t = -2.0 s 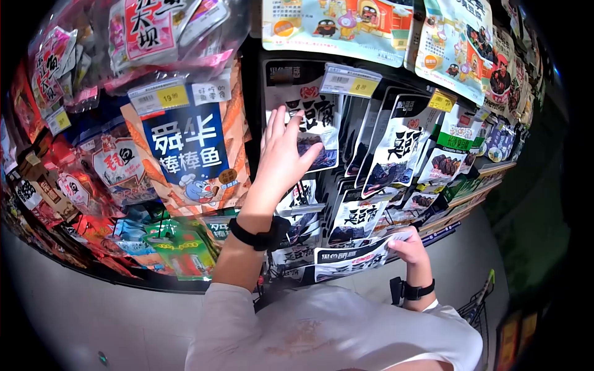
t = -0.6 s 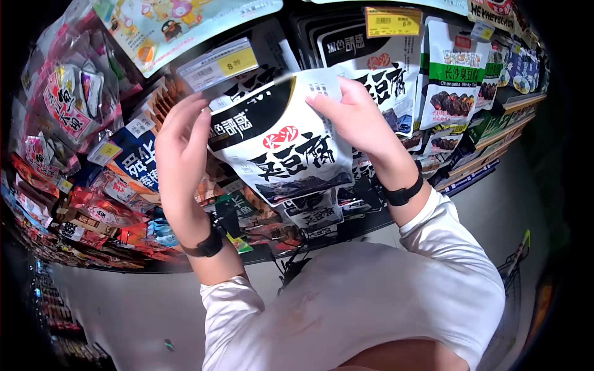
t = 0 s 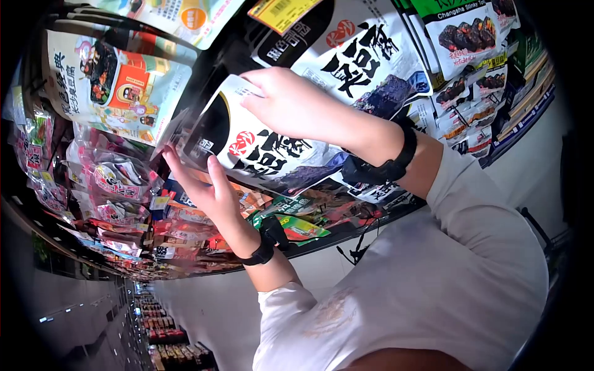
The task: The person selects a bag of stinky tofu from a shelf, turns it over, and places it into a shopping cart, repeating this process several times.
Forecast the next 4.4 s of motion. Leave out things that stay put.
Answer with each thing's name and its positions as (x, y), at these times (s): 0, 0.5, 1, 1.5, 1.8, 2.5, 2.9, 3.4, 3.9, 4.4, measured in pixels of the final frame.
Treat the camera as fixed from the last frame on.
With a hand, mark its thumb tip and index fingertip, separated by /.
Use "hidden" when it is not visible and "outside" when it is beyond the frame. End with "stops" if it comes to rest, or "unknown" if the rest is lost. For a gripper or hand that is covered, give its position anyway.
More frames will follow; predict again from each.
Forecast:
black and white stinky tofu bag: (255, 144) (262, 140) (241, 108) (265, 125) stops
left hand: (209, 155)/(164, 148) (246, 142)/(216, 129) (278, 121)/(247, 103) (340, 165)/(315, 144) (486, 263)/(499, 249) (535, 308)/(536, 305) unknown
right hand: (243, 96)/(238, 92) (244, 95)/(244, 97) (247, 110)/(240, 83) (478, 229)/(473, 220) unknown

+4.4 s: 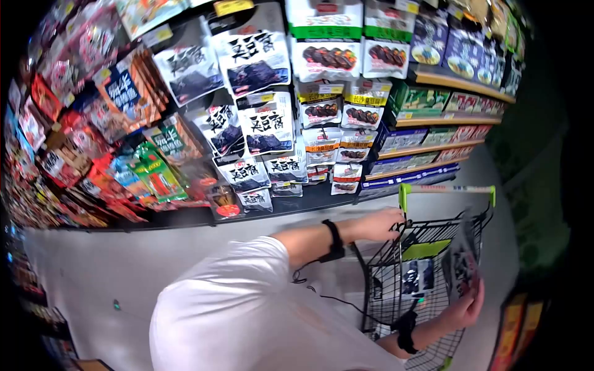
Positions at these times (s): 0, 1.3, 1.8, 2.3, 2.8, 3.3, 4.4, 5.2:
black and white stinky tofu bag: (462, 262) (204, 138) (207, 136) (209, 139) (197, 128) (208, 125) (211, 128) (217, 128)
left hand: (395, 232)/(401, 218) (181, 128)/(180, 125) (183, 129)/(181, 127) (179, 130)/(180, 126) (179, 128)/(182, 119) (188, 120)/(191, 117) (191, 121)/(192, 117) (197, 129)/(198, 131)
right hand: (472, 289)/(481, 277) (221, 117)/(220, 121) (218, 116)/(219, 122) (213, 117)/(217, 124) (218, 105)/(218, 112) (223, 104)/(224, 110) (222, 97)/(226, 99) (227, 97)/(232, 102)

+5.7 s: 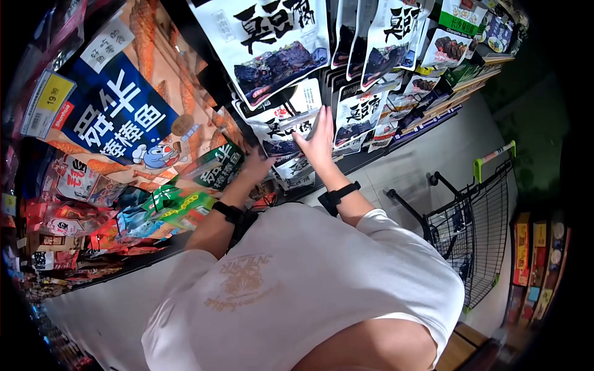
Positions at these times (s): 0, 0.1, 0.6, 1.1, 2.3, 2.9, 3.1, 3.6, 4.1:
black and white stinky tofu bag: hidden hidden hidden hidden (472, 239) (472, 239) (454, 233) (454, 233) (504, 240)
left hand: (272, 156)/(265, 149) (280, 174)/(278, 172) (284, 211)/(282, 206) (328, 266)/(325, 254) (472, 261)/(481, 251) (462, 264)/(461, 256) (462, 268)/(462, 260) (463, 269)/(463, 258) (481, 255)/(474, 246)
right hand: (296, 132)/(323, 104) (295, 136)/(312, 112) (280, 150)/(279, 143) (314, 219)/(314, 208) (479, 263)/(478, 261) (474, 226)/(469, 228) (457, 229)/(459, 227) (455, 232)/(454, 234) (499, 244)/(498, 239)

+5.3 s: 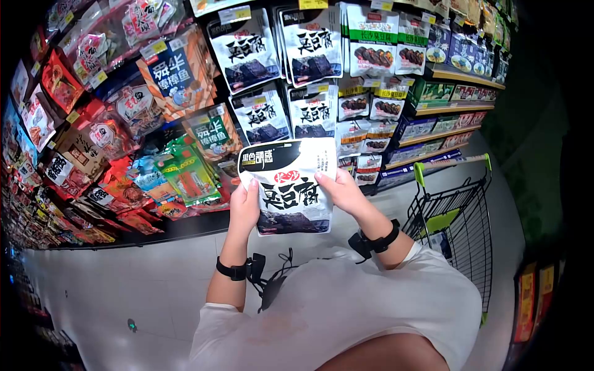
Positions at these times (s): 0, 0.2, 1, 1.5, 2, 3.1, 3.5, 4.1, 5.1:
black and white stinky tofu bag: (290, 186) (289, 150) (255, 65) (243, 55) (248, 55) stops
left hand: (255, 178)/(263, 174) (243, 143)/(238, 133) (228, 17)/(230, 4) (226, 14)/(225, 8) (226, 26)/(214, 13) (315, 147)/(312, 127) (392, 227)/(402, 213) (444, 249)/(447, 242) (439, 250)/(438, 248)
right hand: (316, 174)/(309, 172) (314, 133)/(308, 128) (272, 49)/(268, 49) (258, 34)/(254, 33) (261, 32)/(257, 31) (300, 134)/(305, 123) (391, 209)/(395, 202) (474, 234)/(470, 232) (428, 258)/(425, 261)

